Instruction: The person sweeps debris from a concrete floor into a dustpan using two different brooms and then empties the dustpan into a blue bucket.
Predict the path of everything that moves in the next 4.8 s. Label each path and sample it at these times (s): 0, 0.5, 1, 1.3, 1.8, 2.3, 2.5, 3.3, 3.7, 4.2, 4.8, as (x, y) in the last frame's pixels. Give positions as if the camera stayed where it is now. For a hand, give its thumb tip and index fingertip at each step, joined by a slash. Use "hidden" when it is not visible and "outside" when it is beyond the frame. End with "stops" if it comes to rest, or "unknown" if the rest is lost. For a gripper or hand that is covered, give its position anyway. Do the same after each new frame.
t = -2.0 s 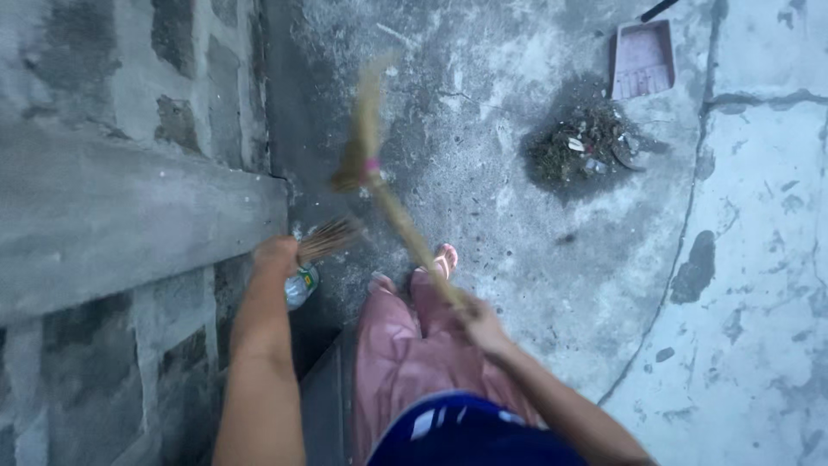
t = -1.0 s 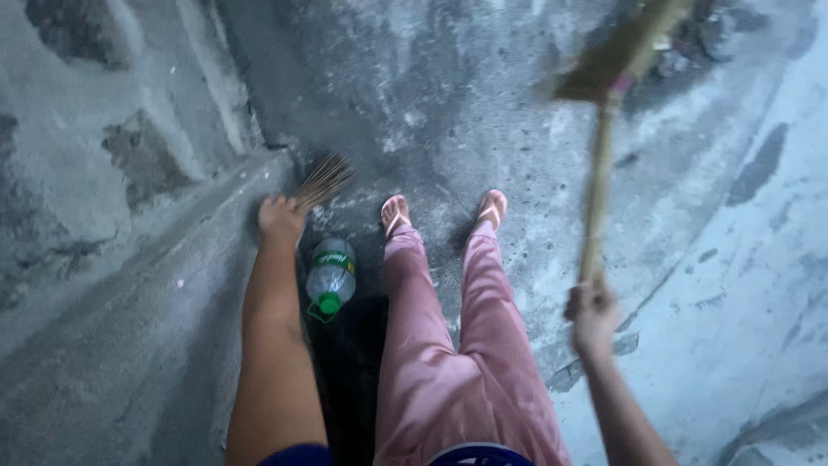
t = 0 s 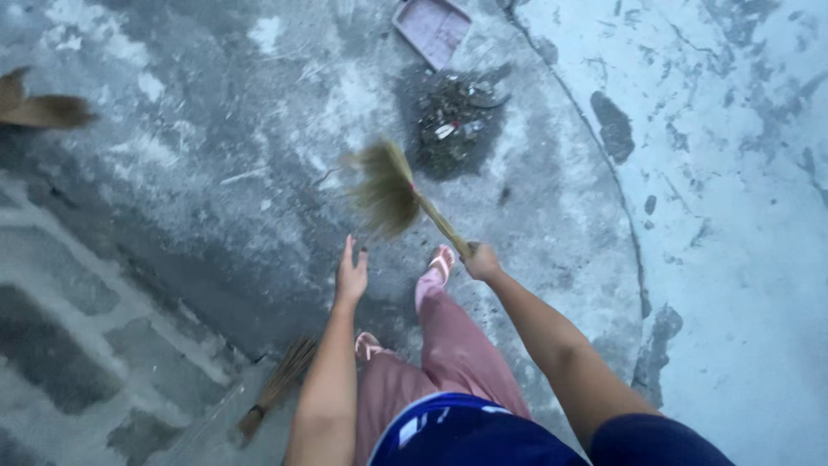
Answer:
soft grass broom with pink band: (414, 195) (508, 102) (526, 1) outside outside outside outside (525, 3) (505, 28) (469, 120) (470, 164)
pink dustpan with black handle: (432, 28) (432, 28) (432, 28) (432, 28) (426, 18) (406, 52) (400, 132) (424, 208) (434, 202) (436, 179) (430, 203)
left hand: (363, 256)/(348, 241) (430, 136)/(414, 115) outside outside outside (405, 13)/(394, 2) (401, 109)/(390, 104) (434, 215)/(423, 215) (442, 189)/(434, 187) (466, 181)/(456, 176) (451, 211)/(443, 207)
right hand: (458, 259)/(463, 259) (585, 204)/(577, 196) (565, 93)/(560, 99) (586, 62)/(576, 82) (647, 57)/(635, 83) (665, 12)/(662, 8) (629, 36)/(627, 29) (591, 79)/(595, 51) (542, 89)/(546, 74) (542, 170)/(531, 156) (574, 200)/(556, 188)

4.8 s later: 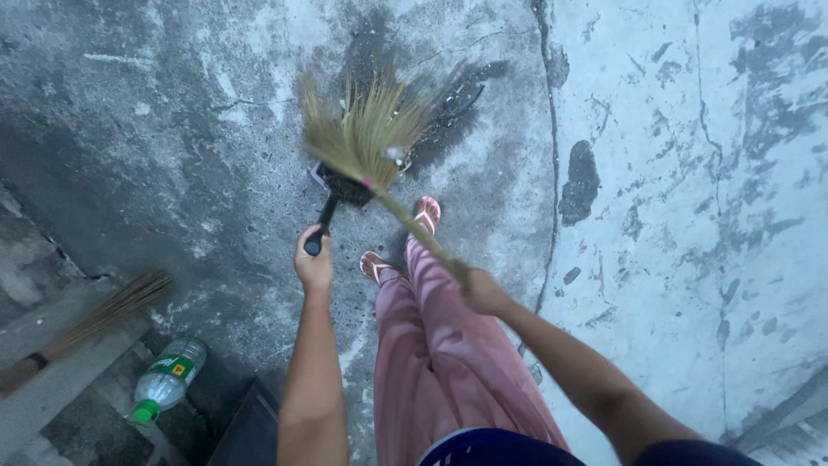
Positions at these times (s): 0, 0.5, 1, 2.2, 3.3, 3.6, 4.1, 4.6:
soft grass broom with pink band: (375, 188) (496, 89) (465, 135) (411, 18) (417, 173) (489, 141) (381, 236) (431, 196)
pink dustpan with black handle: (347, 181) (349, 174) (350, 174) (347, 184) (346, 193) (335, 202) (329, 206) (340, 203)
left hand: (326, 236)/(318, 227) (320, 236)/(314, 231) (342, 221)/(333, 217) (329, 255)/(324, 255) (317, 273)/(310, 275) stops
right hand: (462, 288)/(455, 262) (576, 251)/(585, 217) (483, 225)/(487, 213) (486, 102)/(470, 71) (549, 291)/(532, 254) (541, 272)/(538, 242) (430, 310)/(430, 297) (580, 325)/(570, 291)

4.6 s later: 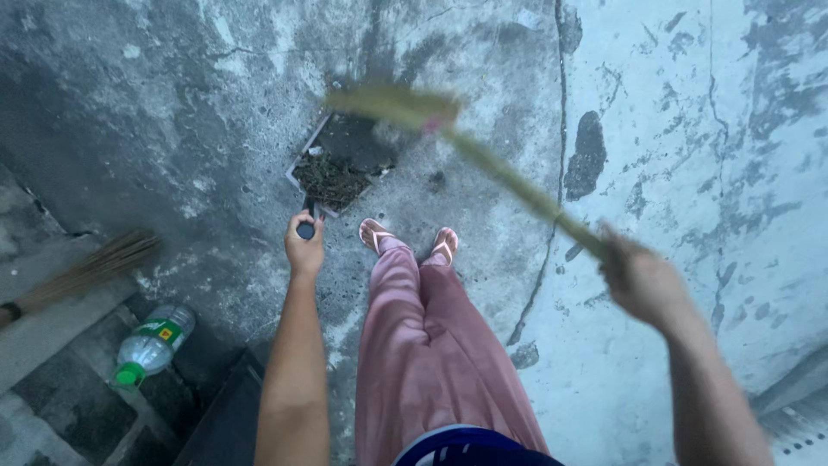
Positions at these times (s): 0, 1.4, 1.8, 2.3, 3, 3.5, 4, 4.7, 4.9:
soft grass broom with pink band: (446, 131) (383, 182) (397, 162) (371, 167) (362, 132) outside outside hidden hidden
pink dustpan with black handle: (339, 166) (324, 185) (326, 167) (321, 172) (320, 176) (300, 71) outside outside outside
left hand: (319, 221)/(312, 223) (278, 235)/(267, 229) (313, 246)/(311, 258) (314, 238)/(317, 244) (311, 283)/(315, 289) (326, 200)/(333, 206) (364, 62)/(375, 70) outside outside
right hand: (602, 264)/(591, 232) (476, 282)/(474, 254) (485, 286)/(491, 260) (448, 290)/(445, 268) (494, 309)/(487, 272) (572, 200)/(559, 152) outside outside unknown

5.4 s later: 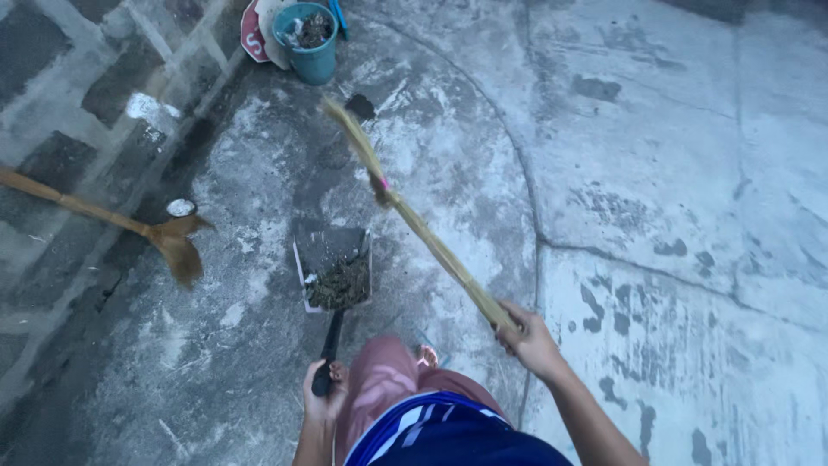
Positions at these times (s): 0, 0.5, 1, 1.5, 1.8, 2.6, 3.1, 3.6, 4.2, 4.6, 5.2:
soft grass broom with pink band: (393, 198) (371, 61) outside outside outside outside outside outside outside outside outside
pink dustpan with black handle: (334, 269) (318, 142) (299, 19) outside outside outside outside outside outside outside outside
left hand: (319, 358)/(326, 363) (315, 196)/(320, 201) (300, 75)/(305, 81) (293, 0)/(296, 6) outside outside outside outside outside/(324, 1) outside outside
right hand: (497, 331)/(491, 302) (456, 148)/(454, 138) (426, 22)/(422, 21) outside outside outside outside outside outside outside outside

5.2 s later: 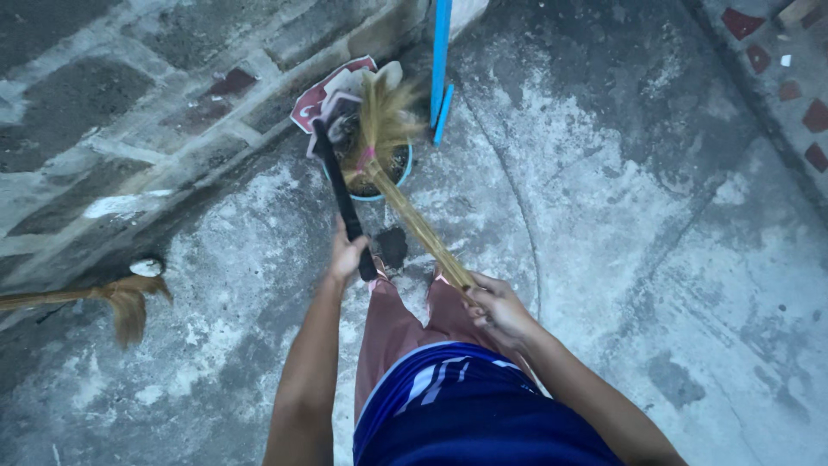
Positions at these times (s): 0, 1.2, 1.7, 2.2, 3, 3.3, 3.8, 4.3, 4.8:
soft grass broom with pink band: (373, 167) (396, 188) (411, 177) (424, 180) (433, 176) (440, 155) (444, 176) (468, 84) (453, 179)
pink dustpan with black handle: (340, 120) (352, 102) (346, 92) (343, 110) (329, 111) (311, 127) (317, 164) (309, 193) (339, 274)
left hand: (367, 238)/(350, 212) (363, 252)/(338, 222) (354, 242)/(328, 212) (346, 271)/(318, 238) (337, 251)/(331, 239) (320, 248)/(323, 249) (306, 269)/(313, 268) (298, 328)/(305, 317) (328, 370)/(332, 369)
right hand: (470, 293)/(457, 272) (480, 275)/(472, 276) (508, 293)/(493, 279) (517, 308)/(506, 288) (580, 346)/(562, 311) (605, 347)/(588, 302) (662, 344)/(638, 293) (590, 208)/(581, 182) (506, 230)/(498, 228)

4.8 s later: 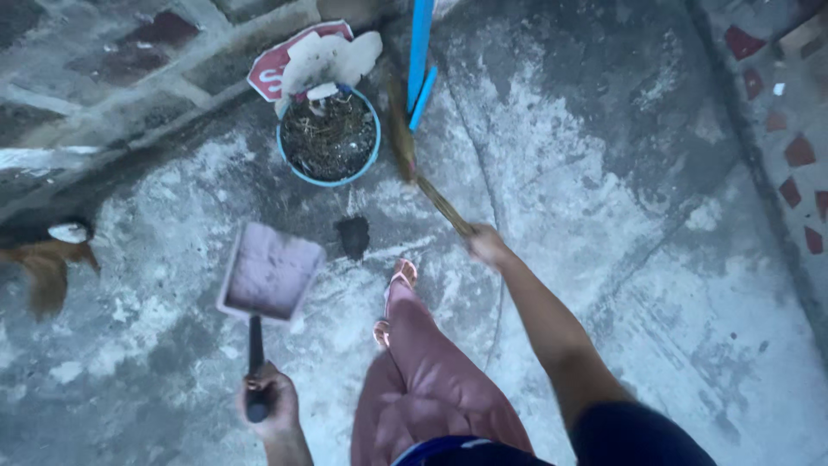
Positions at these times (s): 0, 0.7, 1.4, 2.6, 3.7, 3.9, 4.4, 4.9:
soft grass broom with pink band: (417, 175) (402, 133) (407, 122) (408, 265) (356, 333) (387, 327) (480, 230) (357, 404)
pink dustpan with black handle: (270, 272) (362, 258) (373, 243) (359, 262) (322, 333) (329, 325) (315, 358) (311, 381)
left hand: (242, 383)/(248, 381) (335, 327)/(341, 328) (347, 295)/(352, 291) (332, 298)/(344, 298) (291, 361)/(302, 360) (288, 382)/(294, 376) (280, 418)/(288, 412) (278, 441)/(284, 431)
right hand: (467, 238)/(460, 235) (454, 193)/(447, 192) (470, 196)/(465, 183) (475, 325)/(468, 312) (450, 377)/(433, 358) (523, 390)/(507, 364) (516, 301)/(516, 281) (467, 440)/(452, 419)

